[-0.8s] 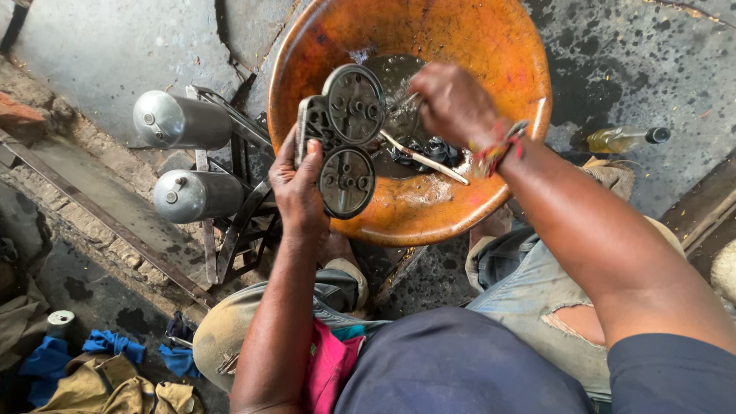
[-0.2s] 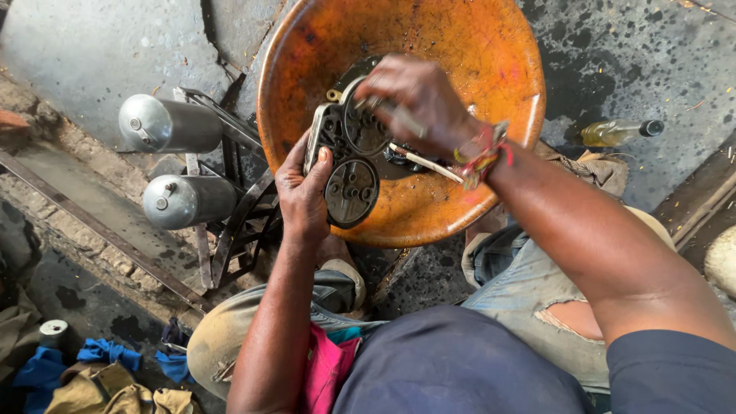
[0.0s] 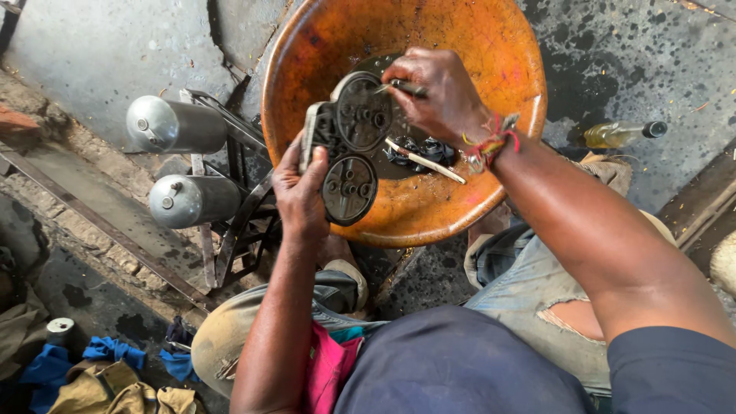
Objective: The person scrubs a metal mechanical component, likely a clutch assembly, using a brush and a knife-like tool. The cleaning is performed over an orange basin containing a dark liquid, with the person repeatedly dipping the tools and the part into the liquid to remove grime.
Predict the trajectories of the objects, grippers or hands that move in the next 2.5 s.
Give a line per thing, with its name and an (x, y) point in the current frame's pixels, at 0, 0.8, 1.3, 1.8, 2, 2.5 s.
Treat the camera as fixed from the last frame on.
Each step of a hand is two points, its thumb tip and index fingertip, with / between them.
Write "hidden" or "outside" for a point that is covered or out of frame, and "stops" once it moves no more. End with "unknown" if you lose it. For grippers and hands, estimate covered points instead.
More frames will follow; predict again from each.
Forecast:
metal housing with two round plates: (348, 148) (329, 134) (328, 137) (331, 142) (331, 137) (350, 142)
small dark-handled brush: (403, 87) (420, 85) (392, 110) (405, 84) (409, 75) (385, 121)
left hand: (321, 151)/(316, 124) (286, 146)/(287, 117) (290, 148)/(287, 122) (293, 149)/(293, 121) (295, 145)/(294, 120) (321, 148)/(316, 117)
right hand: (388, 87)/(387, 80) (406, 90)/(410, 87) (378, 104)/(367, 103) (432, 74)/(431, 83) (389, 95)/(386, 91) (380, 101)/(372, 94)

